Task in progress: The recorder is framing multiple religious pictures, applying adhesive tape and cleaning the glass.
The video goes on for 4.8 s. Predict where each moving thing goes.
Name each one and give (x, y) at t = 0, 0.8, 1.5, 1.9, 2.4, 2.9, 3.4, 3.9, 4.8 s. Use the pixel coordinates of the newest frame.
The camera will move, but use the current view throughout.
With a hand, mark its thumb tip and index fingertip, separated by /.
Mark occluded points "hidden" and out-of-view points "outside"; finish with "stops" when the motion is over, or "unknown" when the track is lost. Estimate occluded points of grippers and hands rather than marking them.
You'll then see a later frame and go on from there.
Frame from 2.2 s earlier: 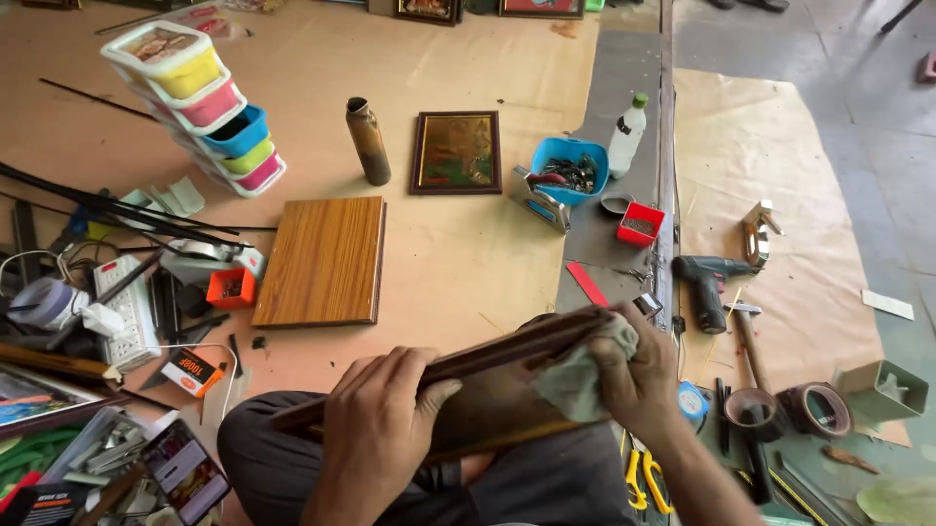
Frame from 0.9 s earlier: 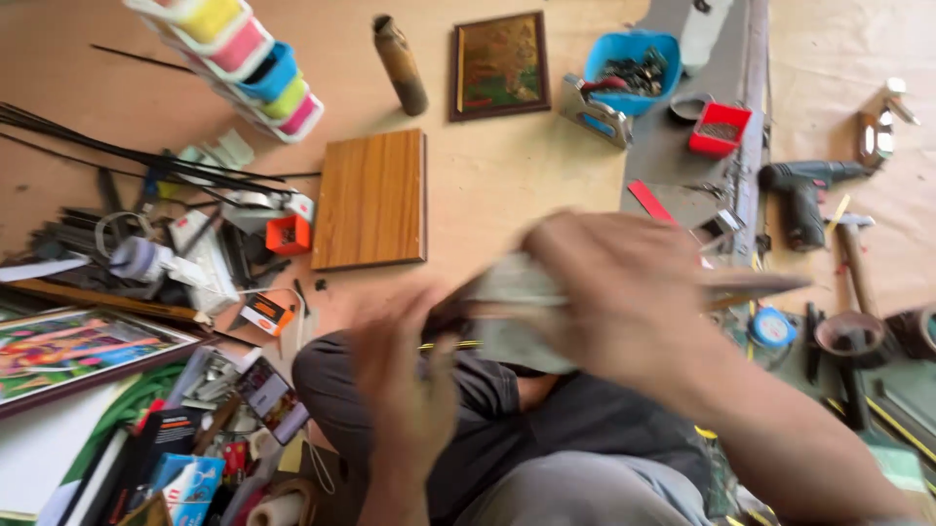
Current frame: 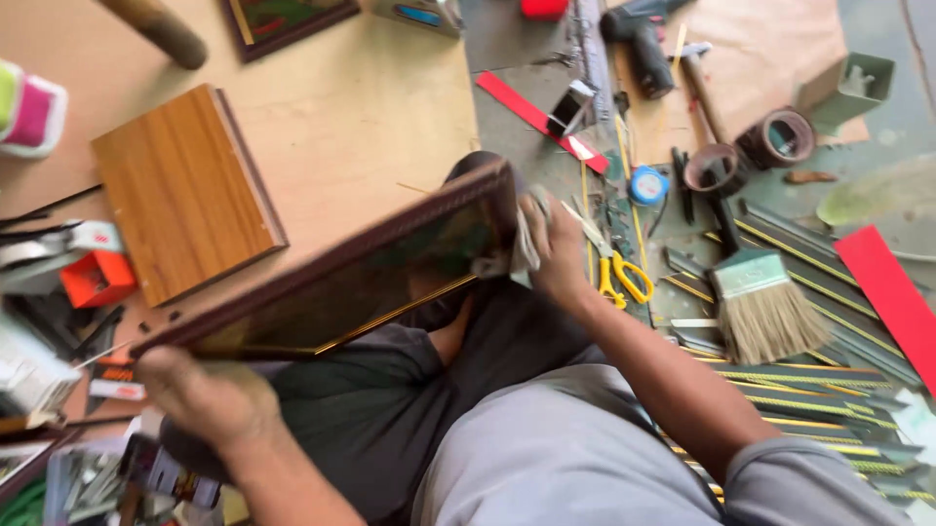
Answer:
large dark brown picture frame: (344, 278) (320, 272) (320, 271) (340, 281) (330, 279) (315, 299) (296, 288) (296, 288) (275, 316)
grey-green wiping cloth: (522, 248) (646, 322) (677, 355) (677, 355) (677, 355) hidden hidden hidden hidden
maroon adhesive tape roll: (778, 139) (778, 139) (778, 139) (791, 177) (725, 124) (132, 267) (103, 285) (123, 294) (166, 348)
left hand: (155, 362)/(153, 307) (173, 362)/(179, 336) (171, 364)/(203, 361) (198, 366)/(211, 360) (157, 349)/(185, 339) (159, 346)/(184, 337) (248, 248)/(149, 232) (211, 257)/(201, 267) (142, 365)/(159, 364)
right hand: (542, 215)/(539, 209) (621, 308)/(643, 283) (715, 244)/(722, 242) (829, 158)/(828, 173) (776, 146)/(776, 134) (290, 239)/(288, 212) (278, 252)/(266, 227) (291, 259)/(272, 233) (277, 276)/(254, 245)

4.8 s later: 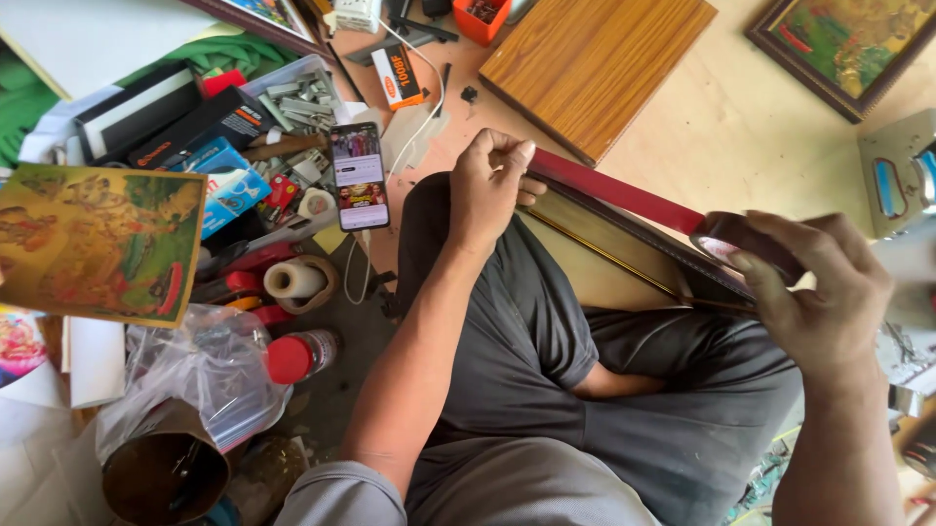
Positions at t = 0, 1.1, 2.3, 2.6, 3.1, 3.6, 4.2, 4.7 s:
large dark brown picture frame: (622, 234) (628, 226) (653, 230) (653, 230) (657, 227) (693, 241) (702, 238) (690, 237)
maroon adhesive tape roll: (746, 248) (720, 218) (700, 216) (706, 220) (733, 217) outside outside outside
left hand: (528, 142)/(526, 152) (538, 144)/(541, 155) (642, 211)/(547, 134) (575, 168)/(481, 113) (618, 245)/(618, 175) (621, 239)/(635, 171) (618, 237)/(649, 182) (625, 243)/(669, 193)
right hand: (731, 250)/(765, 217) (677, 212)/(687, 203) (664, 208)/(680, 202) (667, 205)/(679, 205) (685, 201)/(693, 199) (909, 323)/(931, 295) (863, 325)/(880, 318) (858, 326)/(872, 316)

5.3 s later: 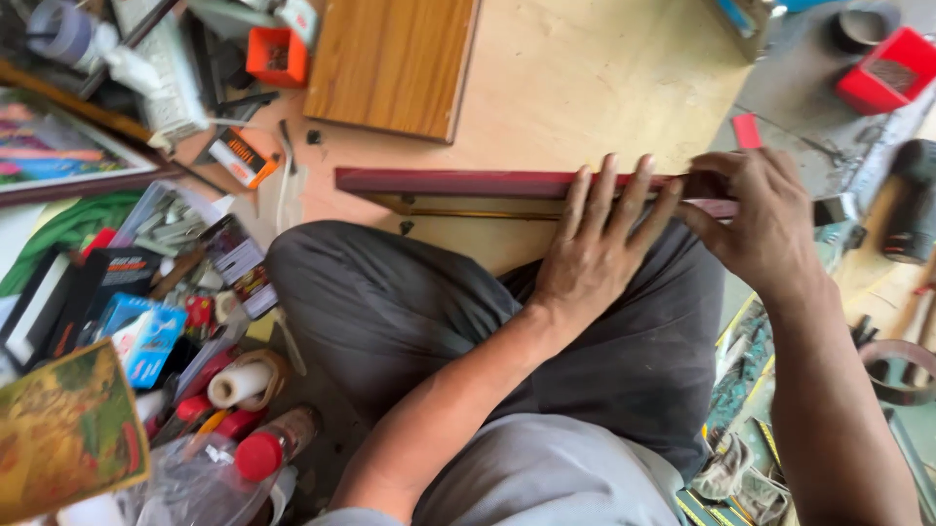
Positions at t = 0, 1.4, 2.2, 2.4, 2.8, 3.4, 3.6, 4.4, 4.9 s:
large dark brown picture frame: (512, 194) (490, 197) (484, 200) (485, 199) (484, 186) (487, 189) (485, 185) (493, 188) (495, 190)
maroon adhesive tape roll: (712, 194) hidden hidden hidden (663, 194) stops
left hand: (642, 231)/(674, 179) (357, 163)/(364, 166) (348, 165)/(356, 188) (352, 162)/(360, 180) (357, 141)/(361, 163) (359, 150)/(361, 175) (359, 149)/(360, 176) (362, 149)/(364, 175) (360, 151)/(372, 170)
right hand: (678, 209)/(703, 171) (634, 192)/(634, 189) (613, 197)/(633, 194) (617, 208)/(638, 204) (590, 194)/(605, 191) (557, 189)/(566, 177) (553, 187)/(563, 173) (471, 181)/(472, 168) (440, 183)/(447, 169)

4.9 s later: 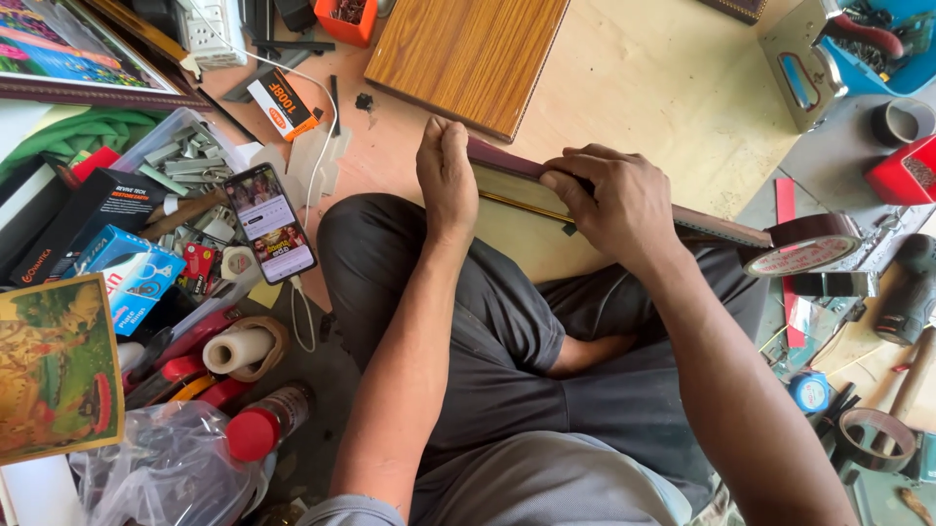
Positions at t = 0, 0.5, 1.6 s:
left hand: (453, 122)/(459, 145) (442, 115)/(465, 92) (437, 116)/(444, 71)
right hand: (545, 176)/(550, 164) (525, 165)/(524, 153) (476, 145)/(460, 118)

